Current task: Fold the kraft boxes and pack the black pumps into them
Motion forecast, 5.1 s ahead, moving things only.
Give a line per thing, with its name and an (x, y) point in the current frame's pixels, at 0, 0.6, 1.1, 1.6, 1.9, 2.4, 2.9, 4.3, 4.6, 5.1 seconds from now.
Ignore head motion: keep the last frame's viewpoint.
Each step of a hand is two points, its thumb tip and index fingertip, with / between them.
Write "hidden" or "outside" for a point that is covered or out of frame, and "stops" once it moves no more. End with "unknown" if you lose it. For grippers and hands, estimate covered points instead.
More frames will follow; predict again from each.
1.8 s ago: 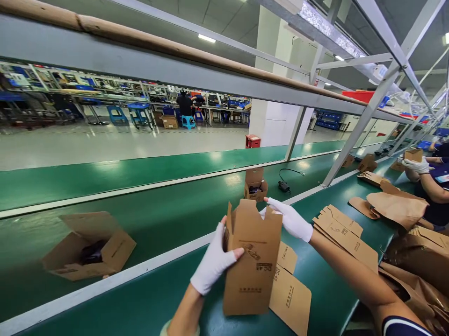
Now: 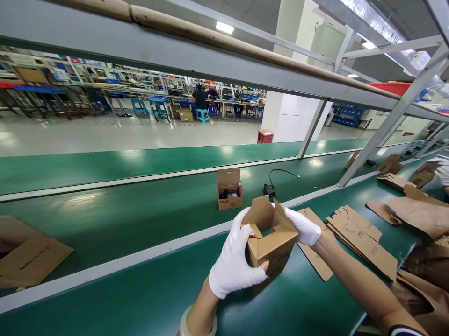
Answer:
kraft cardboard box: (270, 245) (279, 267) (256, 257) (268, 238) (280, 252) (263, 261) stops
black pump with cable: (269, 190) (269, 190) (269, 190) (269, 190) (232, 200) (200, 201) (111, 255) (176, 329) (157, 257) (227, 321)
left hand: (263, 264)/(258, 239) (270, 279)/(267, 252) (243, 235)/(237, 216) (233, 209)/(233, 212) (233, 196)/(227, 196) (209, 198)/(213, 200) unknown
right hand: (278, 209)/(267, 204) (275, 254)/(263, 237) (272, 231)/(264, 212) (289, 235)/(279, 238) (293, 221)/(284, 210) (240, 252)/(231, 226) (219, 258)/(207, 247) (216, 220)/(211, 223) (244, 243)/(230, 244) (239, 243)/(235, 247)

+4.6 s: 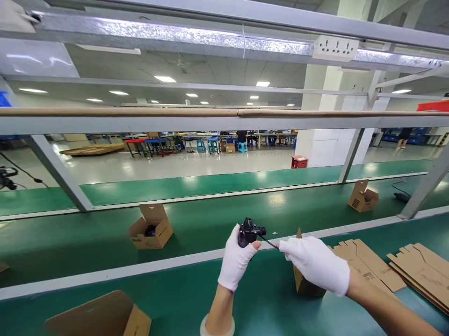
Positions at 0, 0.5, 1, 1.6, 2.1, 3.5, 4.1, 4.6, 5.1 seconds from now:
kraft cardboard box: (307, 278) (307, 278) (307, 278) (313, 266) (305, 272) (237, 217) (221, 214) (207, 217) (127, 230)
black pump with cable: (249, 232) (340, 258) (365, 249) (362, 230) (303, 254) (244, 216) (235, 207) (223, 218) (197, 211)
kraft cardboard box: (365, 266) (365, 266) (365, 266) (365, 266) (365, 266) (365, 266) (365, 266) (365, 266) (349, 265)
left hand: (260, 240)/(253, 230) (299, 302)/(298, 254) (292, 253)/(300, 243) (303, 256)/(296, 242) (291, 254)/(297, 248) (229, 208)/(226, 207) (235, 212)/(227, 214) (222, 224)/(213, 228) (256, 228)/(249, 220)
right hand: (291, 250)/(279, 250) (289, 245)/(285, 249) (307, 269)/(297, 248) (324, 244)/(315, 240) (297, 274)/(295, 275) (348, 244)/(344, 245) (350, 246)/(349, 245) (348, 241)/(356, 245) (347, 232)/(355, 242)

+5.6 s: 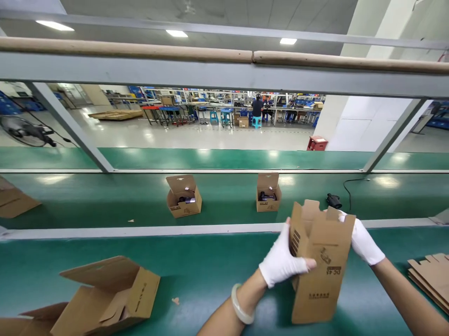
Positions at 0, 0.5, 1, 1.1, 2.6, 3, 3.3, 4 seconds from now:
kraft cardboard box: (321, 261) (305, 267) (308, 271) (312, 267) (311, 250) (358, 267) (376, 275) (376, 275)
black pump with cable: (334, 201) (334, 201) (334, 201) (334, 201) (334, 201) (268, 203) (265, 203) (275, 225)
left hand: (319, 271)/(305, 219) (300, 249)/(292, 221) (305, 280)/(303, 248) (306, 281)/(299, 251) (278, 217)/(284, 220) (269, 199)/(264, 198) (269, 197)/(269, 199) (276, 237)/(276, 222)
right hand: (332, 216)/(321, 213) (311, 236)/(311, 225) unknown

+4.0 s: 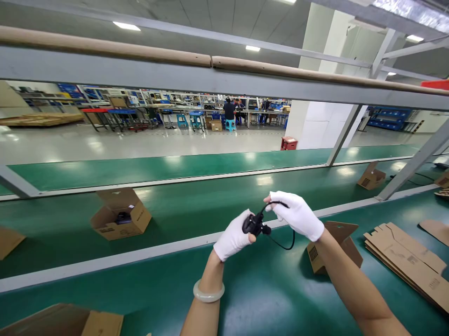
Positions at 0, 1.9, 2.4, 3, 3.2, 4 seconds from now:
kraft cardboard box: (334, 246) (334, 246) (334, 246) (334, 246) (340, 254) (321, 242)
black pump with cable: (254, 225) (233, 225) (264, 233) (416, 250) (405, 250) (370, 234)
left hand: (254, 237)/(255, 222) (227, 210)/(238, 211) (259, 224)/(257, 213) (327, 263)/(311, 231) (330, 262)/(315, 233) (306, 239)/(307, 232)
right hand: (272, 205)/(265, 204) (284, 270)/(272, 268) (272, 223)/(266, 216) (343, 241)/(332, 234) (351, 246)/(346, 243) (342, 250)/(337, 248)

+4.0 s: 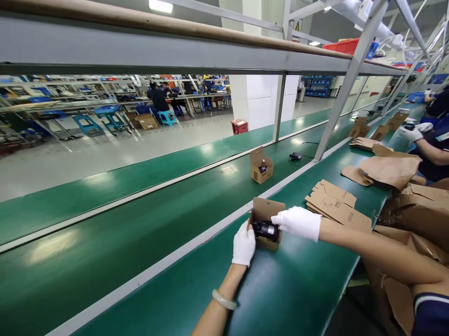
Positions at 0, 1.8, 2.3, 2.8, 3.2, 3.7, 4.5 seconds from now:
kraft cardboard box: (338, 207) hidden (303, 213) (236, 257) (206, 279) (214, 287) (227, 285)
left hand: (253, 227)/(254, 219) (106, 253)/(103, 249) (248, 246)/(229, 220) unknown

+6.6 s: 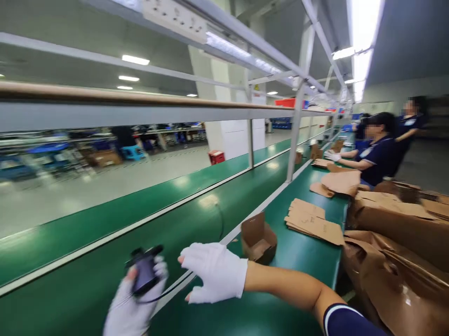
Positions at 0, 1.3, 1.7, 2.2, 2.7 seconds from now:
black pump with cable: (145, 271) outside outside outside outside
left hand: (139, 269)/(148, 260) outside/(64, 313) outside/(121, 301) outside/(93, 313) outside/(164, 290)
right hand: (186, 301)/(182, 268) outside (128, 317)/outside (175, 296)/(163, 306) (151, 293)/(152, 299)

